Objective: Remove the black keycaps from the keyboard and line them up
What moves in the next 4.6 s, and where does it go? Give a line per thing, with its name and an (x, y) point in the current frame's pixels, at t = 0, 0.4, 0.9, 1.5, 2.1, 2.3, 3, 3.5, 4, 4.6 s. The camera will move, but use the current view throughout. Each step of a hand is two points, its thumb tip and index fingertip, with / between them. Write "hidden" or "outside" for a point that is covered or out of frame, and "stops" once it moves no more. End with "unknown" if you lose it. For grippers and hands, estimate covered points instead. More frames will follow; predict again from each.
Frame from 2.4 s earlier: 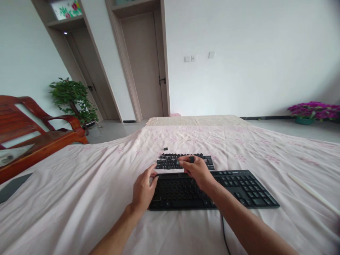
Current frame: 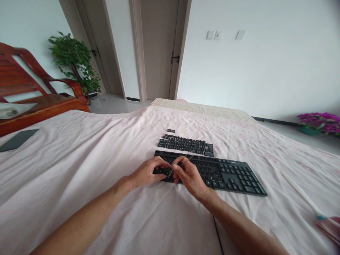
wire keycap puller: (180, 165) (173, 168) (171, 171) (181, 169) (177, 161) (176, 155) hidden hidden (196, 143) (196, 171)
small black keycap: hidden hidden hidden hidden (167, 161) (168, 159) (179, 130) stops
left hand: (165, 174)/(170, 167) (169, 179)/(168, 175) (169, 176)/(168, 178) (171, 177)/(169, 175) (167, 168)/(166, 159) (166, 167)/(164, 154) (157, 155)/(158, 147) (157, 155)/(159, 149) (163, 161)/(168, 158) (187, 187)/(187, 176)
right hand: (174, 165)/(175, 168) (166, 171)/(168, 173) (165, 176)/(166, 178) (175, 171)/(173, 175) (176, 161)/(171, 162) (172, 159)/(171, 160) (183, 131)/(181, 131) (181, 131)/(180, 131) (195, 133)/(189, 138) (187, 170)/(190, 173)

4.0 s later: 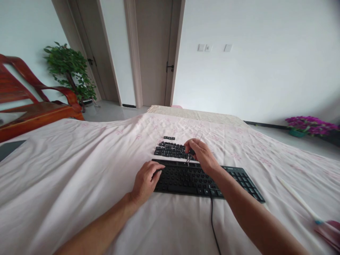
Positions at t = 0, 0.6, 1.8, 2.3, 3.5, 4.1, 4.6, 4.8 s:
wire keycap puller: (192, 151) (192, 180) (197, 183) (194, 184) (199, 140) (200, 140) (201, 140) (211, 161)
long black spacebar keycap: (183, 190) (183, 190) hidden (178, 186) (181, 143) (184, 140) stops
left hand: (159, 171)/(164, 168) (184, 198)/(184, 186) (186, 189)/(183, 191) (185, 189)/(183, 184) (168, 175)/(167, 159) (170, 177)/(176, 170) (174, 179)/(180, 177) (182, 186)/(187, 184)
right hand: (190, 140)/(185, 146) (184, 179)/(186, 182) (187, 180)/(189, 189) (189, 182)/(186, 190) (190, 145)/(190, 146) (192, 140)/(191, 140) (200, 134)/(195, 141) (208, 149)/(204, 158)

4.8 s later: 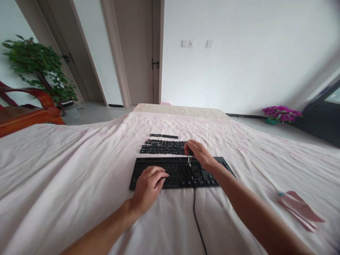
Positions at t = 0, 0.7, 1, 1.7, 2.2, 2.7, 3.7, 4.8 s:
wire keycap puller: (191, 152) (192, 173) (195, 173) (193, 177) (184, 177) (188, 175) (192, 172) (185, 165)
small black keycap: hidden (184, 184) (184, 184) (184, 184) hidden hidden hidden (176, 170)
left hand: (165, 180)/(170, 177) (174, 190)/(179, 178) (171, 199)/(180, 185) (176, 191)/(181, 176) (184, 185)/(182, 181) (185, 183)/(182, 183) (183, 181)/(181, 181) (177, 175)/(176, 169)
right hand: (188, 142)/(185, 150) (190, 170)/(186, 178) (193, 165)/(189, 172) (189, 171)/(191, 174) (176, 179)/(181, 183) (179, 177)/(183, 182) (186, 167)/(186, 178) (189, 165)/(183, 161)

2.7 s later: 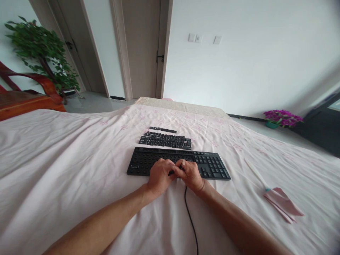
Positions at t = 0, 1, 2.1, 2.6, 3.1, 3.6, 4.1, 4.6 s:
wire keycap puller: (182, 165) (186, 162) (180, 156) (175, 154) (181, 149) (188, 143) (194, 138) (192, 167)
small black keycap: hidden hidden (172, 160) (169, 158) (179, 131) stops
left hand: (179, 173)/(177, 172) (178, 170)/(176, 170) (173, 164)/(172, 159) (170, 161)/(168, 156) (167, 165)/(173, 161) (169, 165)/(174, 166) (171, 168)/(177, 169) (184, 181)/(185, 171)
right hand: (174, 166)/(177, 171) (181, 157)/(181, 167) (184, 155)/(179, 151) (172, 158)/(171, 159) (181, 131)/(181, 131) (183, 132)/(181, 131) (194, 127)/(186, 136) (189, 159)/(187, 167)

